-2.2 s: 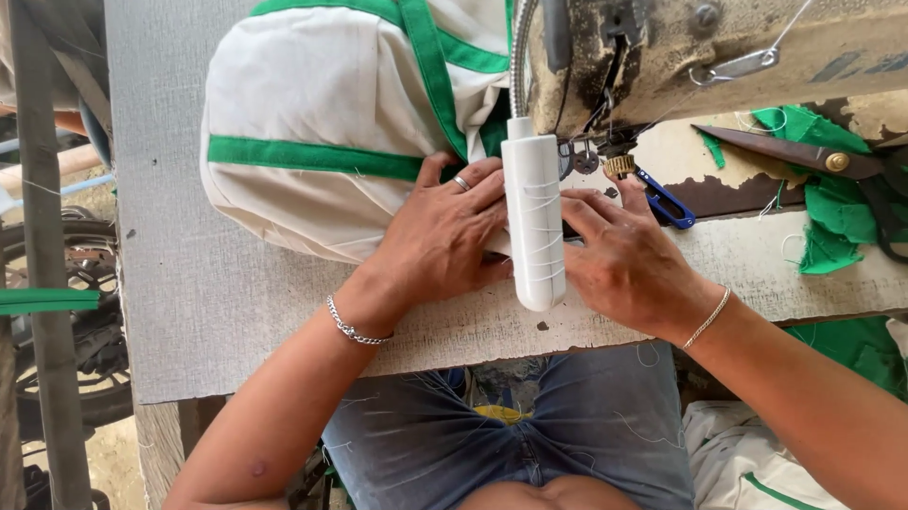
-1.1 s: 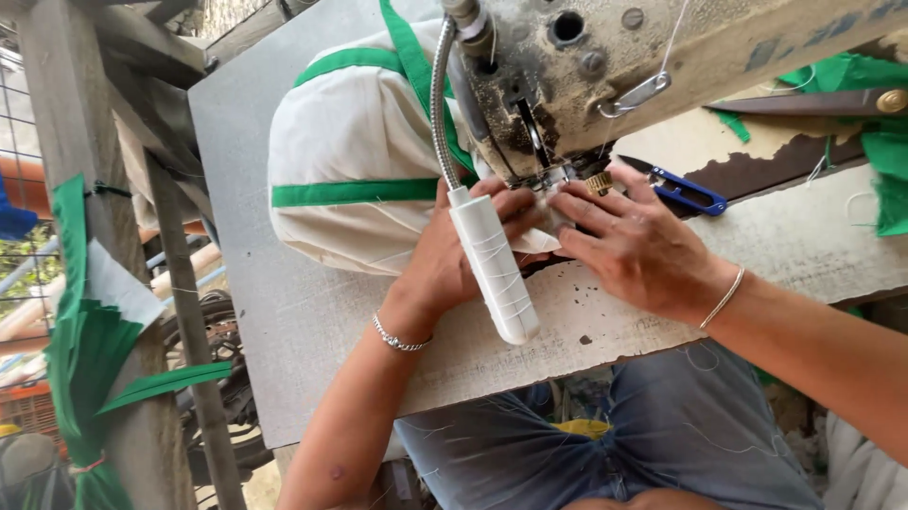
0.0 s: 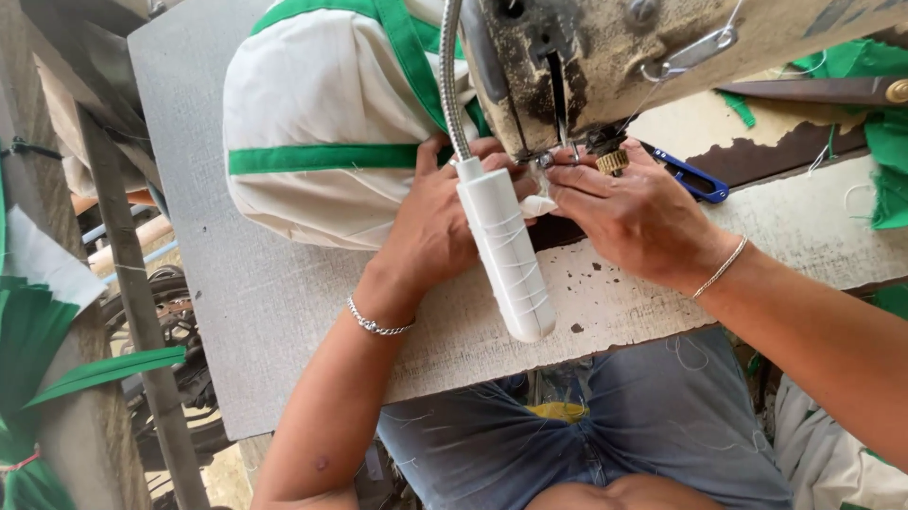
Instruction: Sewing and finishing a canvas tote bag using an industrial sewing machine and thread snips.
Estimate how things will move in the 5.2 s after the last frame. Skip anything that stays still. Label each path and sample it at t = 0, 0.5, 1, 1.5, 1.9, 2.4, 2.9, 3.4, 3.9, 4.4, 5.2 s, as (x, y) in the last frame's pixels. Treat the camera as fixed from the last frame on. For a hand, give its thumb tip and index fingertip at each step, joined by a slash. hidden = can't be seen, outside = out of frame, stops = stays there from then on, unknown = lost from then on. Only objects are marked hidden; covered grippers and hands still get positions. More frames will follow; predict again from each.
white canvas tote bag with green straps: (348, 127) (355, 124) (349, 120) (335, 137) (338, 144) (324, 177) (265, 300) (270, 300) (252, 343) outside outside
left hand: (521, 202)/(521, 197) (529, 218)/(530, 188) (528, 217)/(527, 194) (535, 232)/(534, 187) (530, 228)/(537, 184) (514, 256)/(536, 213) (442, 388)/(435, 354) (437, 401)/(428, 369) (334, 476)/(345, 471) outside outside
right hand: (559, 214)/(539, 189) (866, 106)/(882, 65) outside outside unknown

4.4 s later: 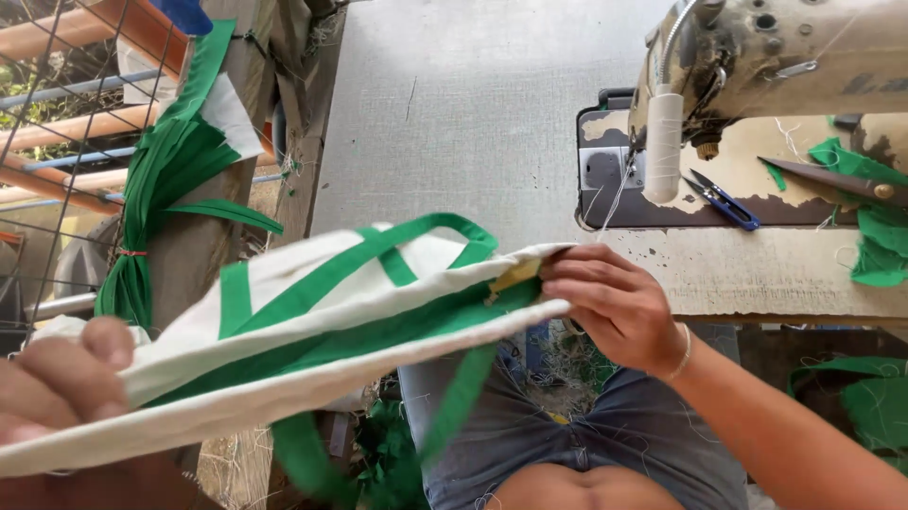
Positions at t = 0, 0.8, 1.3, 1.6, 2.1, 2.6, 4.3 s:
white canvas tote bag with green straps: (333, 319) (502, 409) (567, 325) (501, 364) (525, 349) (534, 297) (433, 89)
left hand: (29, 441)/(64, 442) (83, 371)/(95, 348) (324, 361)/(330, 330) (352, 308)/(301, 344) (360, 305)/(344, 343) (391, 244)/(344, 241) (182, 268)/(181, 249)
right hand: (560, 303)/(546, 285) (907, 484)/(886, 431) (860, 349)/(869, 323) (787, 453)/(856, 463) (787, 357)/(788, 370) (736, 295)/(781, 284) (612, 202)/(581, 198)

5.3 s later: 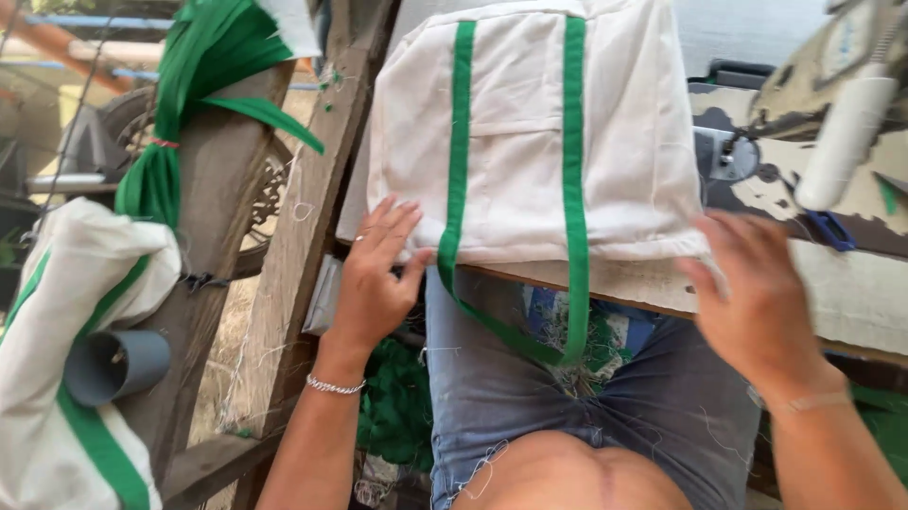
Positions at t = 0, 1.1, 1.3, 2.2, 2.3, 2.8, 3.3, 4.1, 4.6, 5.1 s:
white canvas tote bag with green straps: (528, 139) (534, 149) (570, 140) (576, 142) (575, 142) (579, 137) (595, 144) (608, 126) (579, 156) (565, 178)
blue thread snips: (823, 227) (823, 227) (823, 227) (485, 282) (481, 278) (571, 236) (584, 236) (623, 266) (666, 287) (611, 333)
left hand: (428, 248)/(422, 211) (399, 247)/(394, 252) (431, 258)/(437, 259) (454, 285)/(456, 288) (457, 287)/(456, 291) (380, 238)/(369, 257) (510, 151)/(497, 149) (556, 170)/(559, 138) (621, 127)/(611, 126) (620, 184)/(617, 161)

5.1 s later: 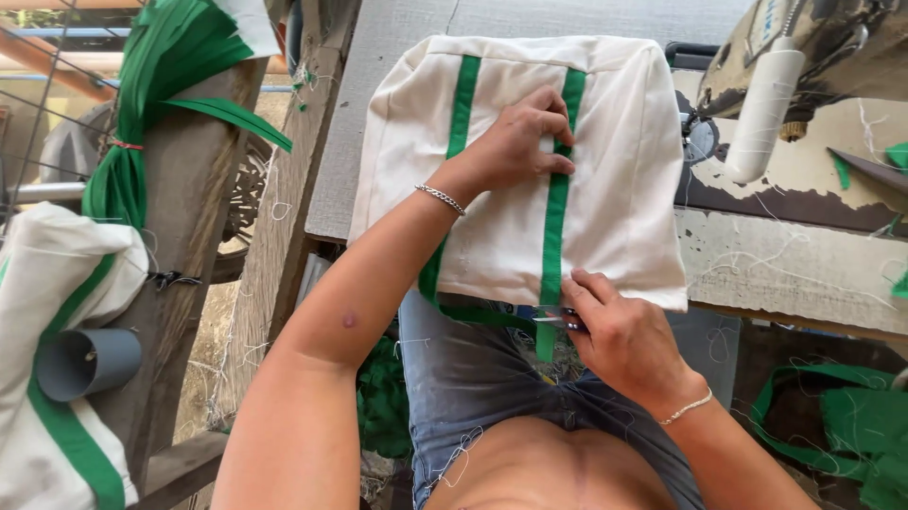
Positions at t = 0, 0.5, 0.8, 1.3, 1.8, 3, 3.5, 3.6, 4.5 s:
white canvas tote bag with green straps: (518, 170) (522, 169) (520, 162) (524, 166) (514, 174) (512, 177) (517, 162) (518, 160) (540, 166)
blue thread snips: (562, 319) (571, 307) (576, 305) (602, 295) (716, 322) (647, 327) (669, 341) (664, 321) (707, 319)
left hand: (574, 174)/(568, 151) (535, 73)/(535, 77) (566, 174)/(565, 173) outside/(343, 33) (454, 478)/(493, 440) (575, 350)/(580, 331) (580, 305)/(602, 250) (596, 295)/(604, 253) (645, 284)/(639, 284)
right hand: (576, 321)/(565, 282) (566, 311)/(561, 286) (567, 311)/(562, 287) (573, 303)/(567, 283) (670, 327)/(701, 275) (599, 309)/(601, 334) (618, 326)/(633, 318) (613, 300)/(644, 294) (632, 309)/(647, 311)

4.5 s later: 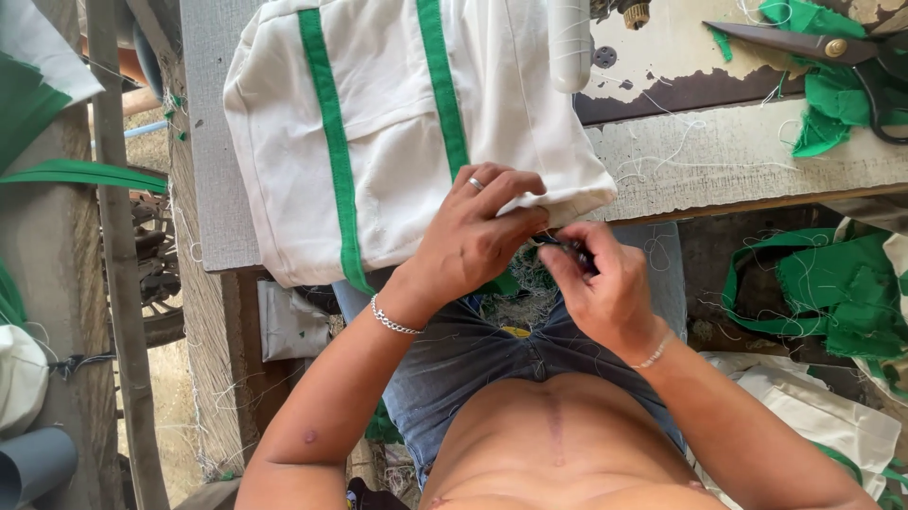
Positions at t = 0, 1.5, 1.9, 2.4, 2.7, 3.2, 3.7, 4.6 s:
white canvas tote bag with green straps: (409, 130) (421, 124) (427, 125) (427, 124) (428, 128) stops
blue thread snips: (570, 251) (651, 174) (655, 171) (654, 178) (659, 182) (661, 187) (656, 201) (622, 193)
left hand: (544, 222)/(542, 222) (600, 210)/(587, 203) (585, 201)/(577, 200) (598, 207)/(586, 213) (563, 218)/(559, 220) (588, 206)/(579, 197) (606, 199)/(589, 194) (590, 187)/(589, 185)
right hand: (545, 250)/(562, 246) (610, 184)/(605, 184) (616, 181)/(611, 181) (614, 186)/(613, 185) (631, 178)/(626, 186) (633, 189)/(631, 195) (616, 206)/(649, 176) (626, 212)/(640, 194)

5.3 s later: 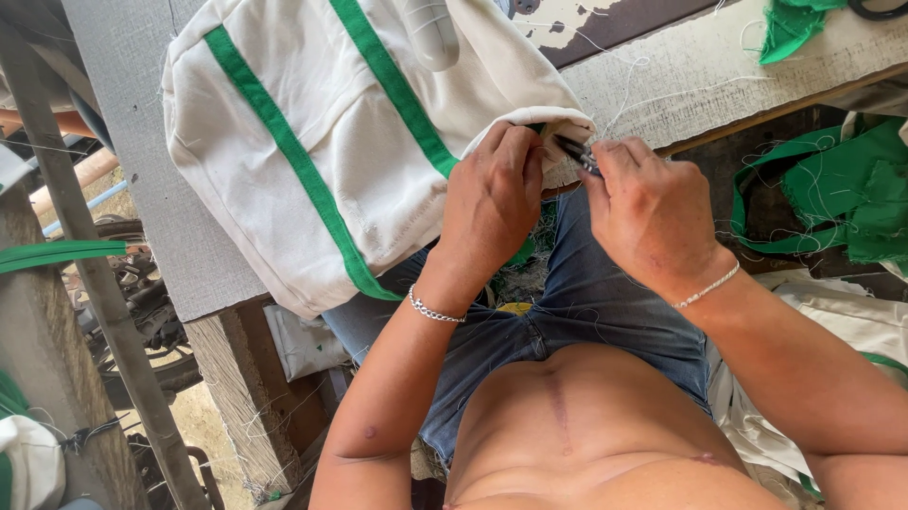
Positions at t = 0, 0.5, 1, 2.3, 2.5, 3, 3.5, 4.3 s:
white canvas tote bag with green straps: (352, 135) (353, 135) (355, 132) (352, 131) (349, 133) (368, 131) (406, 152) outside
blue thread snips: (579, 154) (563, 161) (563, 161) (437, 257) (439, 252) (481, 244) (524, 253) (300, 264)
left hand: (533, 150)/(535, 150) (528, 148)/(530, 147) (526, 148)/(527, 149) (357, 304)/(305, 284) (328, 307)/(303, 286) (258, 235)/(198, 208) (147, 183)/(128, 144) outside
right hand: (585, 169)/(594, 155) (572, 180)/(583, 158) (574, 182)/(584, 160) (455, 246)/(385, 221) (452, 234)/(400, 214) (499, 231)/(435, 215) (548, 225)/(475, 222) (297, 242)/(240, 231)

